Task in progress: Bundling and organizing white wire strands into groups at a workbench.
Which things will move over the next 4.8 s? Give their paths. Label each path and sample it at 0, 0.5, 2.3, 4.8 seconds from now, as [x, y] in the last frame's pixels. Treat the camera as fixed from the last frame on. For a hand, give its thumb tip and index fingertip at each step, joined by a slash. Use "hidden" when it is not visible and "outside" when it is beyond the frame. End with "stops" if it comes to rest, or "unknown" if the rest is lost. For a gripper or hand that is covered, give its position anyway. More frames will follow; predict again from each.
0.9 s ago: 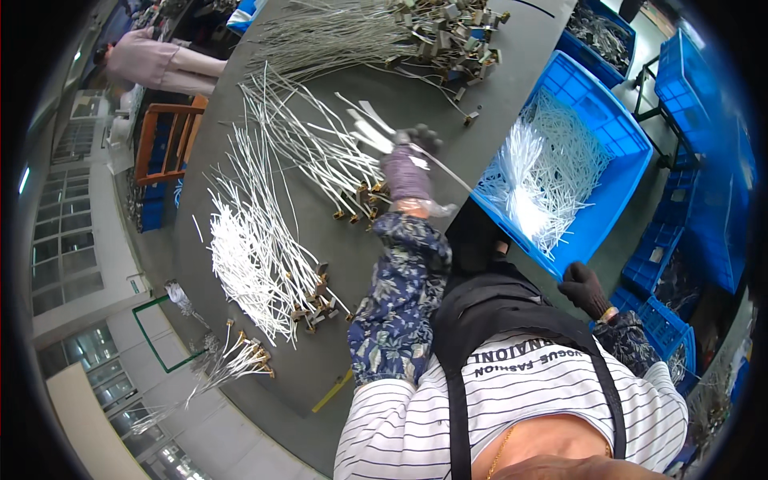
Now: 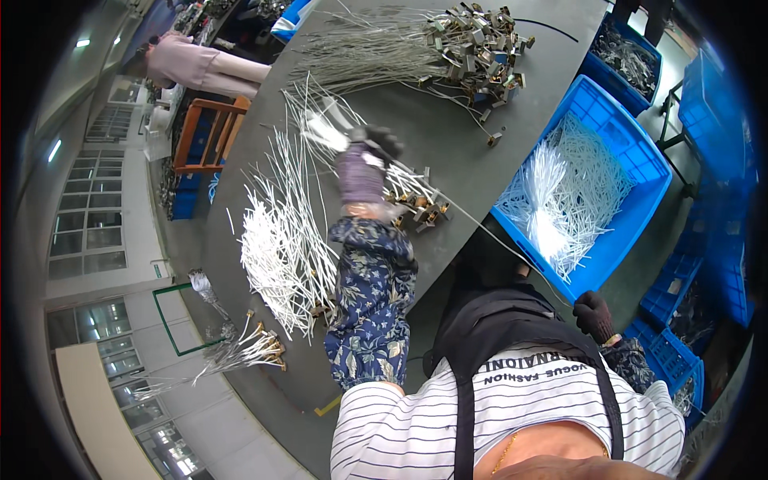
handful of white sleeve tubes: [334, 132] [369, 189] hidden hidden
bundle of white wires with connectors: [390, 178] [390, 178] [274, 148] [238, 186]
left hand: [352, 136]/[368, 140] [395, 186]/[399, 191] [294, 198]/[305, 184] [247, 152]/[246, 146]
right hand: [575, 306]/[575, 304] [532, 258]/[532, 264] [328, 186]/[330, 177] [406, 173]/[382, 158]

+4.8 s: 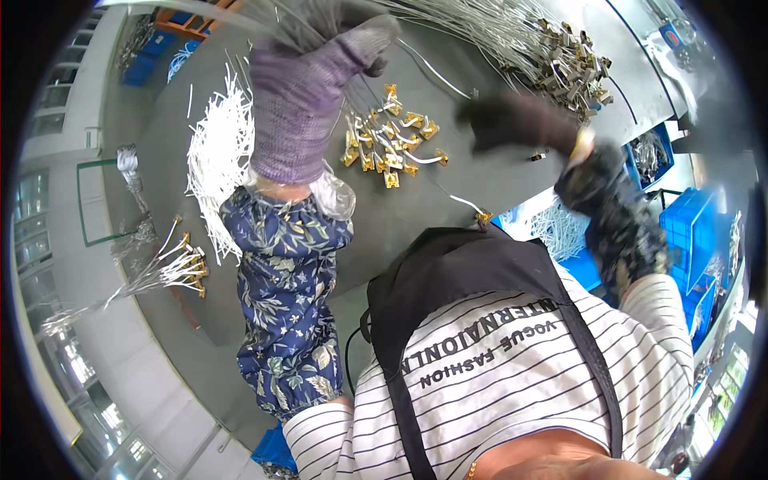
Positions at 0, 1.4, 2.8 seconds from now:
bundle of white wires with connectors: [342, 60] [248, 73] [224, 95]
single white wire with gold connector: [466, 204] [388, 193] [393, 170]
left hand: [386, 24]/[375, 14] [342, 58]/[348, 48] [180, 62]/[199, 75]
right hand: [481, 153]/[461, 121] [379, 155]/[386, 145] [424, 187]/[418, 177]

